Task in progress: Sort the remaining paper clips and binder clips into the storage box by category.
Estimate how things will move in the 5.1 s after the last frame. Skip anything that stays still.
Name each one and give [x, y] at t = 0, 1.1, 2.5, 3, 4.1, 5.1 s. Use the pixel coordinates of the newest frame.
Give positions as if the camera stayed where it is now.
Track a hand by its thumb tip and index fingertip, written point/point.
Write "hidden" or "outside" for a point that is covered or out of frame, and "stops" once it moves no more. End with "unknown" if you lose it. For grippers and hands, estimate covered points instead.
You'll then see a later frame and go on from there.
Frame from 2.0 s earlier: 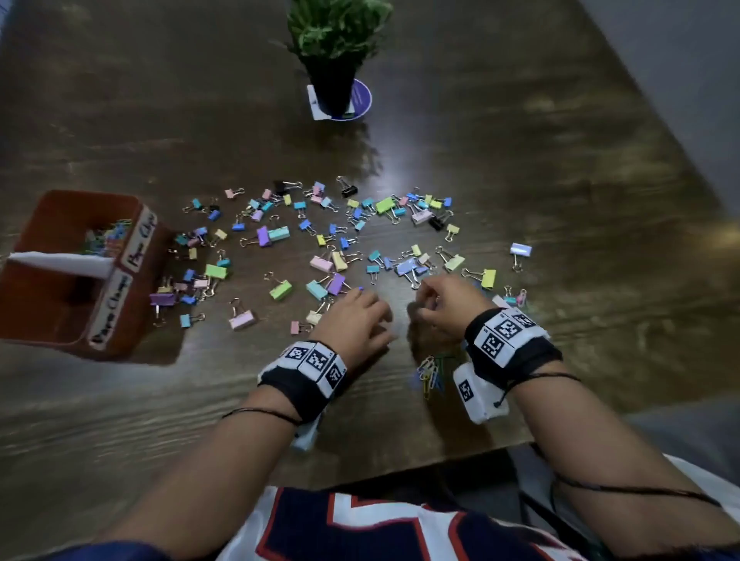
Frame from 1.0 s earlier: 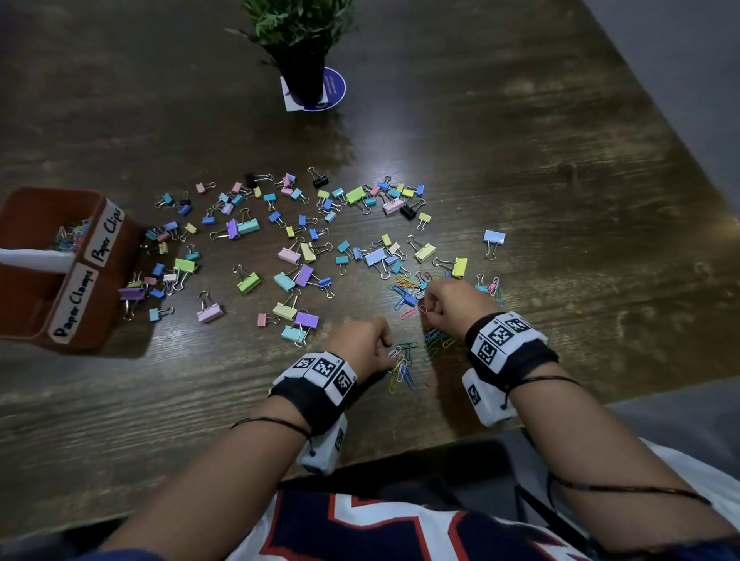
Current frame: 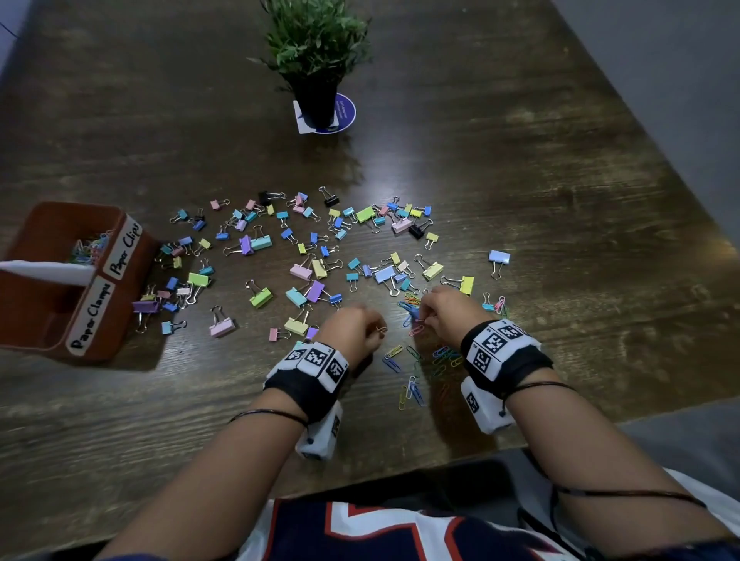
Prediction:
pale pink paper clip: [419, 323] [219, 260] hidden hidden hidden hidden
left hand: [379, 331]/[384, 324] [60, 237]/[58, 223] [102, 251]/[76, 219] [302, 310]/[300, 297] [389, 337]/[390, 333] [402, 305]/[402, 305]
right hand: [430, 316]/[422, 316] [231, 263]/[222, 264] [145, 256]/[130, 246] [354, 299]/[350, 298] [417, 301]/[417, 300] [434, 302]/[431, 302]

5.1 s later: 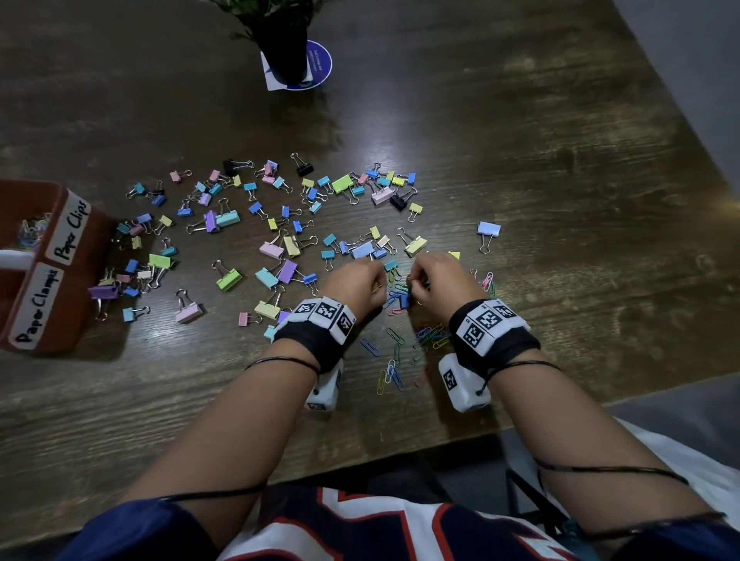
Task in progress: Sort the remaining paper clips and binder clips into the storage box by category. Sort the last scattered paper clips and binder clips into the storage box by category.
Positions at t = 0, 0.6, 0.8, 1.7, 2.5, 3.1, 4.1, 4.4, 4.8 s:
left hand: [381, 285]/[381, 284] [392, 279]/[391, 281] [388, 282]/[387, 281] [79, 219]/[76, 223] outside outside [394, 309]/[383, 291] [394, 298]/[386, 294] [380, 302]/[380, 296]
right hand: [416, 281]/[413, 280] [412, 281]/[408, 279] [413, 282]/[410, 278] [230, 239]/[230, 240] [13, 218]/[4, 222] [42, 223]/[34, 216] [449, 281]/[437, 271] [441, 280]/[438, 270] [437, 281]/[440, 276]

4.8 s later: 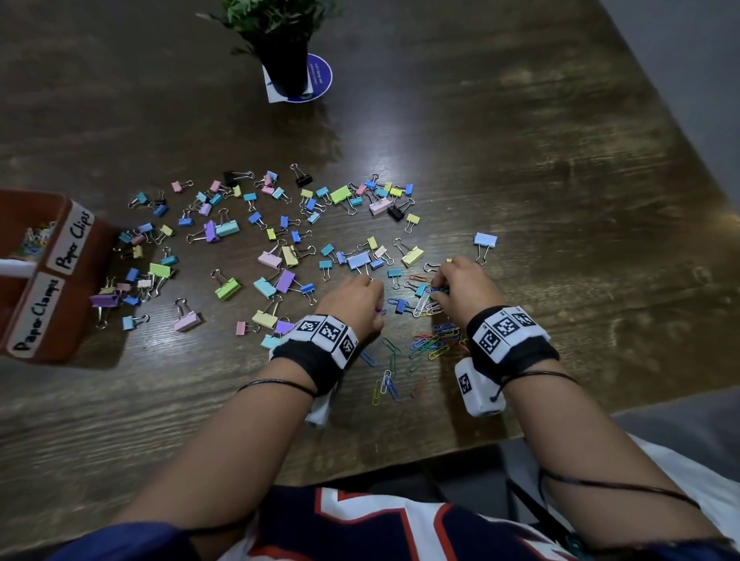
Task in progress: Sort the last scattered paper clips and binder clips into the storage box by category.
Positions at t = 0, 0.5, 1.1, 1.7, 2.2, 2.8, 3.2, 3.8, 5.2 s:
yellow paper clip: hidden hidden hidden [441, 282] [440, 285] [420, 266] [277, 219] [105, 231] hidden
blue paper clip: [382, 311] [381, 312] [380, 312] [375, 310] [371, 316] [333, 286] hidden hidden hidden
left hand: [376, 313]/[377, 306] [376, 310]/[379, 306] [375, 313]/[378, 309] [375, 309]/[373, 301] [370, 315]/[368, 311] [328, 283]/[337, 281] [122, 242]/[136, 236] outside [241, 289]/[240, 270]
right hand: [434, 291]/[436, 286] [434, 295]/[439, 291] [438, 292]/[441, 289] [439, 283]/[439, 283] [447, 285]/[442, 284] [417, 274]/[422, 269] [274, 228]/[273, 223] [104, 238]/[97, 233] [302, 256]/[286, 253]

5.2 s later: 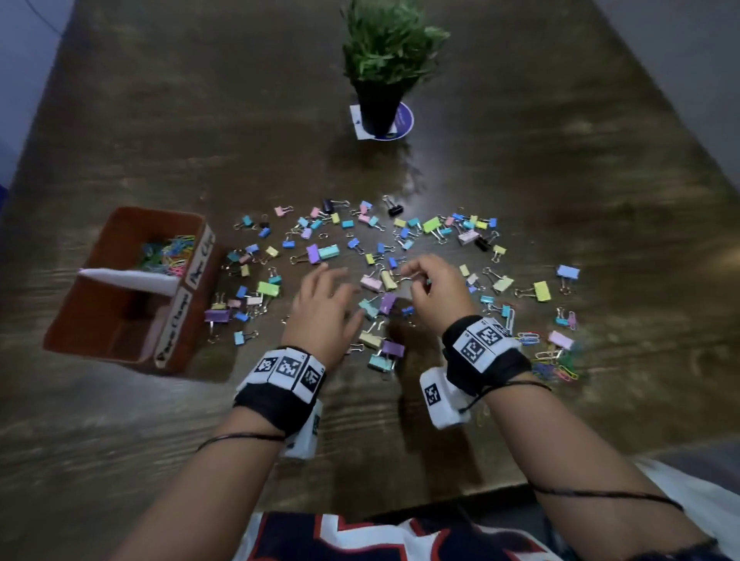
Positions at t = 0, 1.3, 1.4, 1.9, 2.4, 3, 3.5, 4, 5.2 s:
blue paper clip: hidden hidden hidden [495, 344] [499, 367] [479, 380] [479, 387] [452, 346] hidden
pink paper clip: hidden hidden hidden hidden [526, 335] [525, 333] [518, 318] [510, 302] [249, 264]
left hand: [363, 309]/[356, 291] [494, 328]/[489, 323] [494, 327]/[489, 325] [489, 347]/[497, 342] [494, 365]/[493, 360] [473, 378]/[477, 371] [472, 382]/[474, 376] [450, 345]/[447, 338] [101, 271]/[75, 250]
right hand: [419, 280]/[404, 277] [526, 313]/[522, 314] [527, 312]/[519, 309] [514, 307]/[516, 307] [532, 340]/[525, 331] [529, 338]/[528, 330] [530, 339]/[535, 334] [511, 308]/[511, 304] [249, 271]/[251, 266]

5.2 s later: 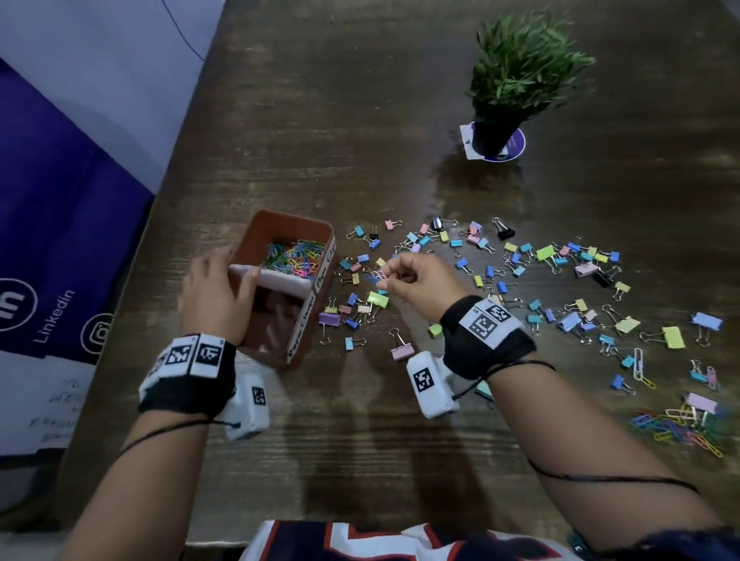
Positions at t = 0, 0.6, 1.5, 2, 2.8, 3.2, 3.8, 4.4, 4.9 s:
large white paper clip: [638, 363] [638, 363] hidden hidden [651, 383] [644, 383] [642, 386] [564, 324] [311, 255]
pink paper clip: [711, 376] [711, 376] [711, 376] [711, 376] [700, 373] [694, 374] [695, 374] [634, 313] [451, 286]
left hand: [250, 269]/[229, 247] [255, 285]/[229, 259] [542, 346]/[536, 336] [662, 389]/[659, 363] [638, 384]/[637, 375] [643, 379]/[636, 367] [637, 378]/[633, 374] [568, 326]/[569, 323] [308, 260]/[305, 257]
right hand: [378, 283]/[382, 279] [314, 247]/[291, 232] [625, 327]/[617, 320] [733, 381]/[734, 385] [713, 373]/[710, 379] [697, 382]/[700, 384] [703, 385]/[694, 378] [631, 320]/[641, 312] [452, 290]/[455, 280]

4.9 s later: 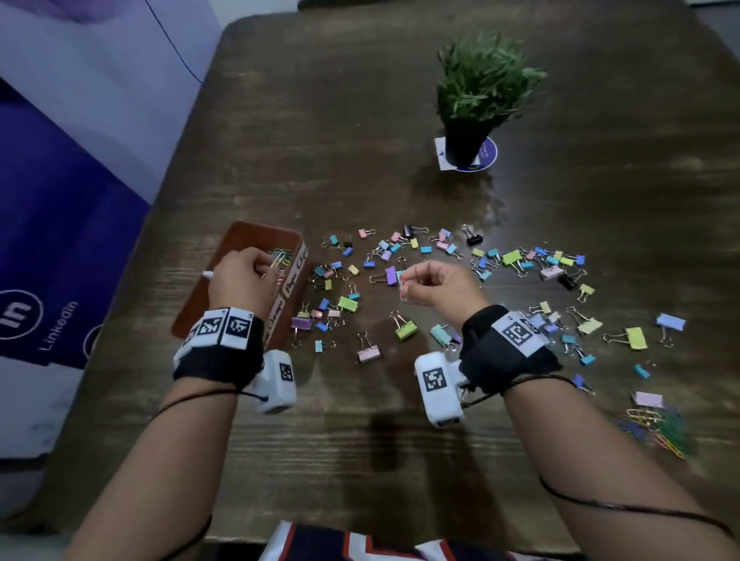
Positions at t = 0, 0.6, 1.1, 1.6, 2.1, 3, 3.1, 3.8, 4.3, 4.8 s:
pink paper clip: [402, 288] [326, 264] hidden hidden hidden hidden hidden hidden hidden hidden
green paper clip: hidden hidden hidden hidden hidden [669, 418] [663, 412] [646, 345] [468, 301] [399, 295]
left hand: [270, 265]/[269, 263] [206, 284]/[192, 264] [206, 294]/[193, 269] [233, 290]/[209, 259] [442, 352]/[442, 336] [567, 464]/[564, 448] [571, 454]/[562, 441] [531, 380]/[530, 380] [320, 269]/[320, 270] [239, 245]/[239, 238]
right hand: [404, 292]/[404, 282] [330, 268]/[326, 259] [250, 247]/[243, 243] [316, 258]/[306, 256] [510, 334]/[504, 333] [644, 436]/[672, 414] [653, 430]/[674, 416] [636, 356]/[649, 356] [468, 312]/[475, 307] [397, 305]/[399, 301]

